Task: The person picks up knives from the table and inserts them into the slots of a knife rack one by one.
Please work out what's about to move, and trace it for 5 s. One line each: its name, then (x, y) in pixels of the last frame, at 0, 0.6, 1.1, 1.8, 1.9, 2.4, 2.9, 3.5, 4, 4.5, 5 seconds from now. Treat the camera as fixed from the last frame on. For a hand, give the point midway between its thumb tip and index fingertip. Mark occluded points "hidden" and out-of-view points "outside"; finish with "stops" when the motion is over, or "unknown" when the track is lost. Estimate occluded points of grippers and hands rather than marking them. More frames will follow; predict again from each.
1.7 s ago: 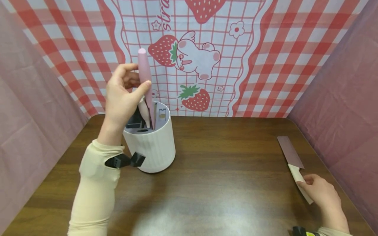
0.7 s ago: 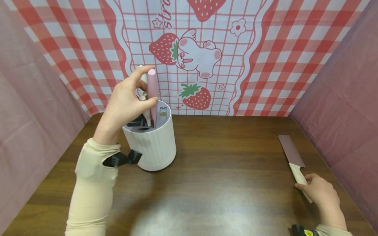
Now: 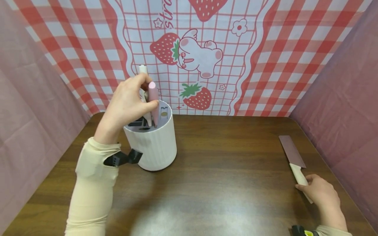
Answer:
cream-handled cleaver knife: (295, 166) (295, 166) (296, 161) (298, 155) (298, 154) (301, 152) (304, 149) (306, 147) (306, 146) (303, 146) (298, 146)
left hand: (159, 94) (161, 91) (161, 87) (162, 85) (162, 85) (162, 85) (162, 85) (160, 84) (160, 86) (168, 93) (178, 102)

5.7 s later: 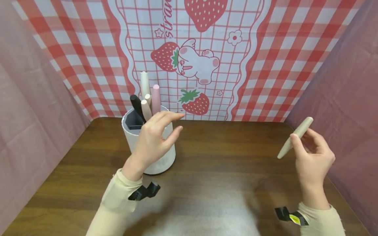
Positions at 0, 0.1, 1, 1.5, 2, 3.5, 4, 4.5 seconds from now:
cream-handled cleaver knife: (283, 151) (282, 151) (263, 150) (253, 149) (244, 148) (217, 146) (212, 146) (209, 149)
left hand: (187, 122) (188, 123) (196, 134) (200, 137) (205, 140) (221, 146) (218, 146) (216, 149)
right hand: (300, 132) (298, 132) (275, 128) (264, 128) (253, 126) (222, 129) (216, 131) (216, 133)

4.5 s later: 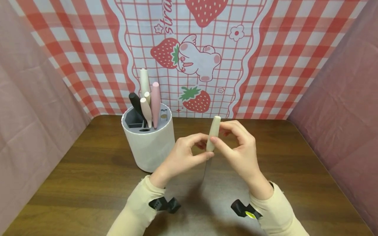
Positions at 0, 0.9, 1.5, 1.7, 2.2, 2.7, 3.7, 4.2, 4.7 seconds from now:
cream-handled cleaver knife: (210, 148) (174, 138) (140, 137) (126, 131) (95, 114) (89, 94) (111, 98) stops
left hand: (217, 147) (181, 139) (145, 132) (132, 125) (95, 105) (88, 85) (114, 92) (112, 90) (114, 89)
right hand: (217, 132) (228, 137) (231, 140) (231, 140) (229, 143) (228, 144) stops

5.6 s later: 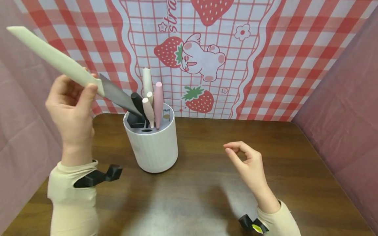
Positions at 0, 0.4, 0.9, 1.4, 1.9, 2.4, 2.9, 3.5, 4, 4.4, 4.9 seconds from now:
cream-handled cleaver knife: (97, 86) (104, 87) (101, 88) (86, 72) (109, 54) (138, 66) (147, 69) (151, 75) stops
left hand: (97, 78) (102, 78) (100, 78) (84, 62) (107, 42) (143, 58) (153, 64) (158, 75) (158, 72) (160, 76) (162, 80)

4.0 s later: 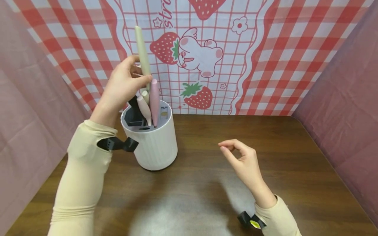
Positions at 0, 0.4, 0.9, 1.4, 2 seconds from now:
left hand: (154, 69) (156, 73) (157, 77) (153, 83) (156, 78)

